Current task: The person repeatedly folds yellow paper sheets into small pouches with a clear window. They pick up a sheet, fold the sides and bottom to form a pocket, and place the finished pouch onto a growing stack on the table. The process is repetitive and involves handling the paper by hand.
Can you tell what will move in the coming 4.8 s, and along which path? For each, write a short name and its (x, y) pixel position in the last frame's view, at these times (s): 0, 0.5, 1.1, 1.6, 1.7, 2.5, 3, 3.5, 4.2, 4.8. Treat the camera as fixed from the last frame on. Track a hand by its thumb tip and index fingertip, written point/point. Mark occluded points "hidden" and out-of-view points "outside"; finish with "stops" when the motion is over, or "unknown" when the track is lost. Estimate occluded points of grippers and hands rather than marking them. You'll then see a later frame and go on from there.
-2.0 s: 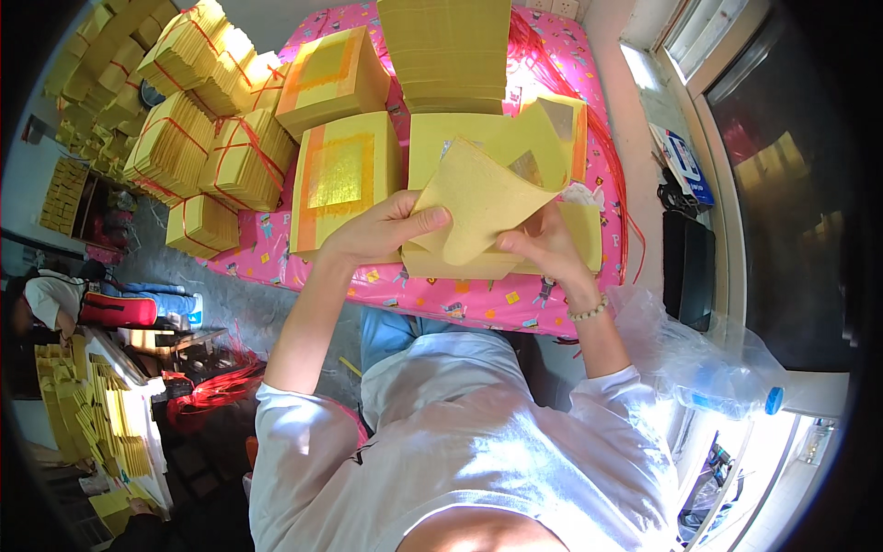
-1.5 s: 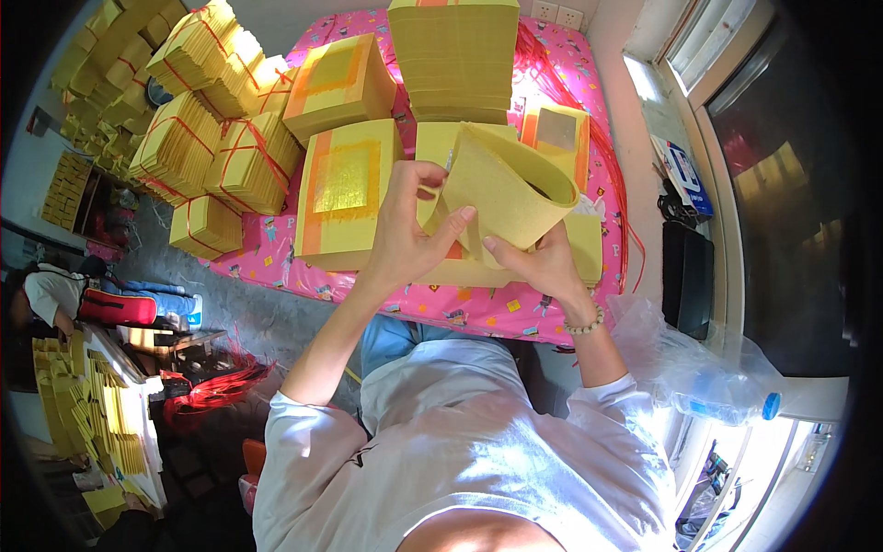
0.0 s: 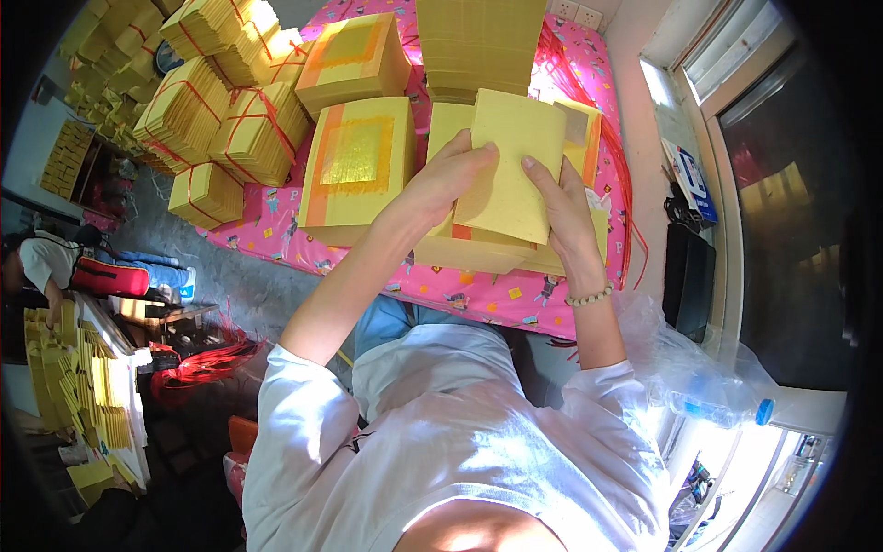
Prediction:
yellow joss paper sheets with silver foil: (512, 166) (510, 165) (519, 174) (519, 183) (520, 183) (507, 187) (499, 189) (504, 205) stops
left hand: (502, 150)/(502, 140) (498, 146)/(502, 137) (499, 158)/(495, 135) (496, 166)/(488, 151) (495, 166)/(487, 152) (488, 161)/(486, 149) (490, 159)/(494, 154) (491, 175)/(493, 162) (485, 187)/(489, 168) (488, 178)/(490, 154)
right hand: (528, 158)/(526, 145) (529, 158)/(524, 144) (523, 183)/(545, 151) (522, 195)/(547, 156) (522, 195)/(547, 156) (525, 185)/(539, 155) (523, 172)/(521, 159) (553, 172)/(548, 176) (534, 210)/(522, 207) (528, 229)/(514, 225)

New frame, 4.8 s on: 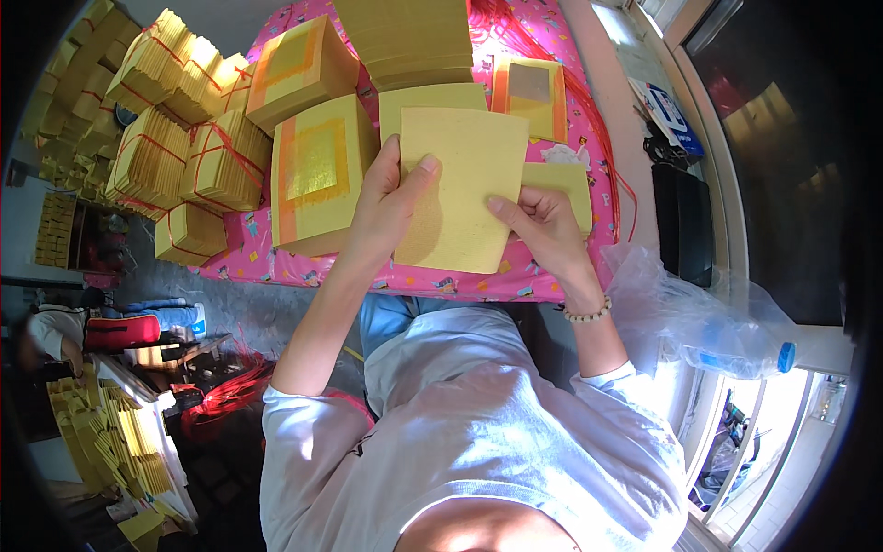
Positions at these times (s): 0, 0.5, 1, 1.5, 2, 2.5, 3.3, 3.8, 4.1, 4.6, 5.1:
yellow joss paper sheets with silver foil: (459, 188) (467, 180) (459, 168) (508, 220) (574, 180) (549, 197) (546, 180) stops
yellow joss paper sheets with silver foil: (428, 99) (428, 99) (428, 99) (428, 99) (428, 99) (428, 99) (428, 99) (431, 156) (432, 155) (432, 139) (448, 165)
left hand: (437, 158)/(437, 133) (443, 146)/(446, 129) (438, 145)/(436, 125) (479, 185)/(477, 169) (449, 137)/(442, 122) (440, 205)/(436, 176) (419, 235)/(422, 188) (419, 234)/(421, 188) (419, 236)/(422, 190) (437, 197)/(434, 174) (437, 208)/(436, 198)
right hand: (494, 201)/(481, 199) (498, 214)/(487, 211) (500, 229)/(494, 225) (553, 197)/(548, 198) (616, 200)/(621, 191) (583, 210)/(595, 200) (494, 220)/(494, 205) (488, 204)/(491, 201) (489, 195)/(492, 194) (486, 179)/(490, 164) (482, 213)/(483, 160)

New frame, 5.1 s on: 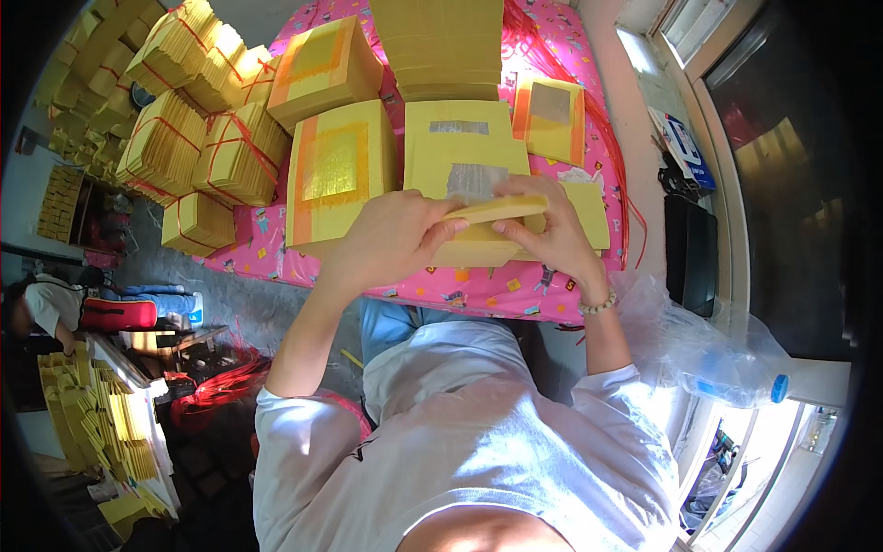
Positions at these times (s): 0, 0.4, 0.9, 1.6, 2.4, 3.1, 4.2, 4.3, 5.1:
yellow joss paper sheets with silver foil: (476, 184) (500, 172) (511, 171) (509, 163) (498, 169) (503, 170) (492, 205) (492, 213) (500, 214)
left hand: (459, 224)/(457, 213) (464, 186)/(480, 198) (483, 186)/(448, 139) (479, 172)/(478, 150) (480, 161)/(488, 146) (485, 157)/(482, 130) (474, 185)/(473, 154) (471, 191)/(473, 160) (476, 194)/(475, 159)
right hand: (500, 232)/(505, 179) (507, 210)/(526, 145) (495, 214)/(511, 162) (507, 184)/(524, 141) (511, 146)/(507, 137) (510, 155)/(515, 133) (538, 155)/(531, 165) (542, 165)/(540, 179) (513, 244)/(501, 230)

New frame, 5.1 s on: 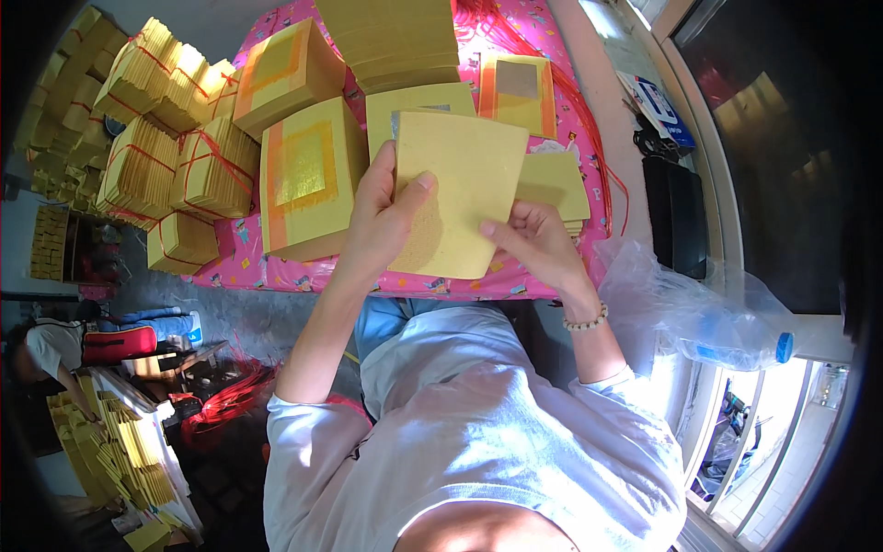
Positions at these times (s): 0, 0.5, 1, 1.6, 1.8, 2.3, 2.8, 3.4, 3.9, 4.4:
yellow joss paper sheets with silver foil: (455, 192) (451, 184) (476, 224) (553, 173) (540, 192) (552, 174) stops
yellow joss paper sheets with silver foil: (386, 117) (386, 117) (386, 117) (386, 117) (386, 117) (386, 117) (386, 117) (417, 155) (418, 154) (416, 144)
left hand: (437, 176)/(434, 141) (429, 170)/(424, 135) (456, 204)/(462, 176) (414, 183)/(412, 163) (422, 216)/(419, 183) (408, 237)/(414, 199) (407, 238)/(409, 201) (405, 236)/(408, 200) (407, 237)/(410, 201) (426, 210)/(420, 182)
right hand: (484, 222)/(472, 210) (483, 244)/(479, 244) (530, 211)/(522, 204) (598, 185)/(610, 175) (575, 199)/(589, 188) (530, 203)/(539, 181) (477, 221)/(480, 206) (474, 204)/(477, 201) (471, 202)/(476, 199) (464, 187)/(471, 170)

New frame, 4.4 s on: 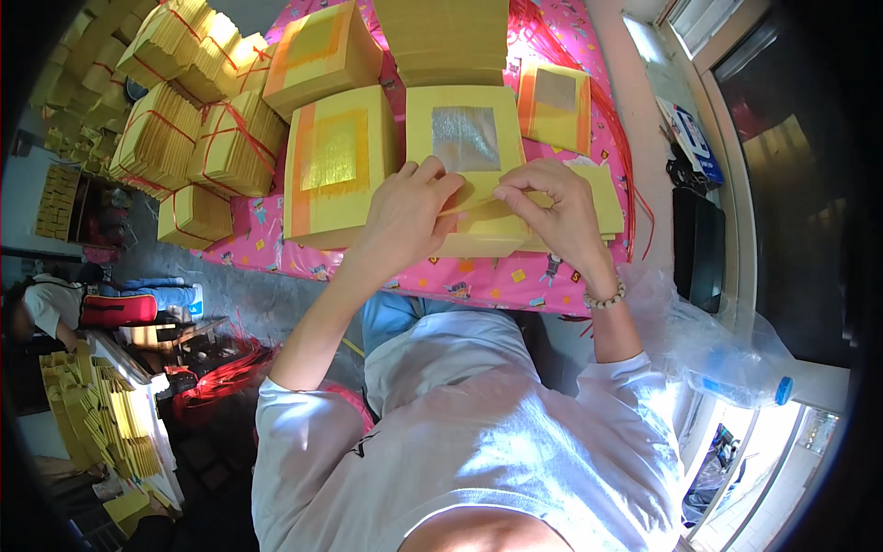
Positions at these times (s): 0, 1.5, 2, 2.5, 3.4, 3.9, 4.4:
yellow joss paper sheets with silver foil: (465, 148) (503, 158) (498, 158) (511, 163) (512, 184) (494, 175) (495, 193)
left hand: (461, 214)/(457, 185) (483, 171)/(479, 133) (487, 155)/(491, 132) (494, 158)/(486, 123) (489, 182)/(484, 138) (480, 157)/(484, 134) (473, 178)/(472, 147)
right hand: (504, 197)/(511, 180) (506, 170)/(527, 128) (506, 146)/(517, 126) (511, 169)/(534, 133) (523, 178)/(532, 149) (517, 149)/(510, 141) (541, 154)/(537, 154)

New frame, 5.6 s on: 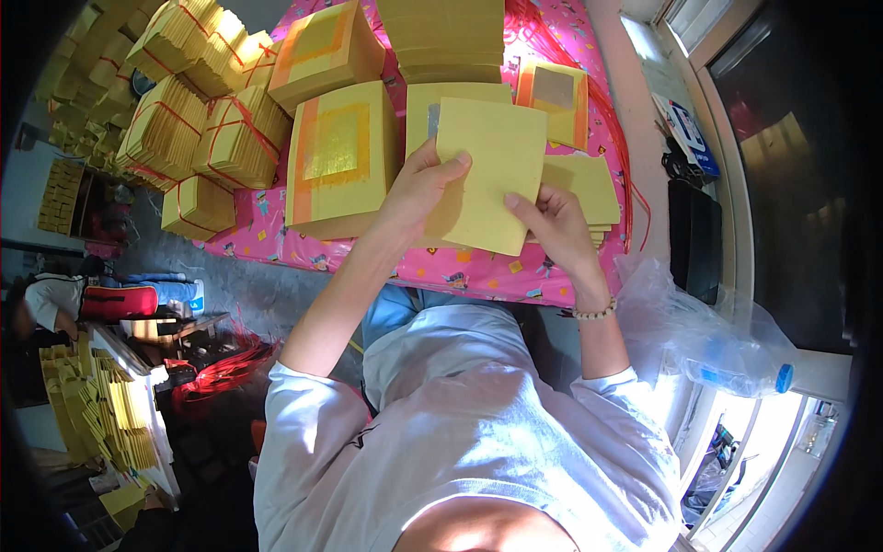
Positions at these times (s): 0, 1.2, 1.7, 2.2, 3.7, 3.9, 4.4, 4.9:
yellow joss paper sheets with silver foil: (484, 174) (503, 194) (494, 180) (538, 196) (563, 187) (573, 179) stops
yellow joss paper sheets with silver foil: (425, 117) (425, 117) (425, 117) (425, 117) (425, 117) (425, 117) (425, 117) (457, 146)
left hand: (472, 152)/(479, 140) (482, 182)/(480, 143) (475, 160)/(475, 131) (522, 178)/(519, 154) (438, 223)/(446, 186) (433, 227)/(444, 191) (432, 224)/(441, 194) (436, 219)/(439, 192)
right hand: (508, 197)/(499, 194) (554, 181)/(552, 195) (530, 228)/(526, 225) (581, 189)/(591, 159) (586, 199)/(601, 180) (515, 224)/(523, 195) (507, 223)/(511, 204) (508, 200)/(513, 194)

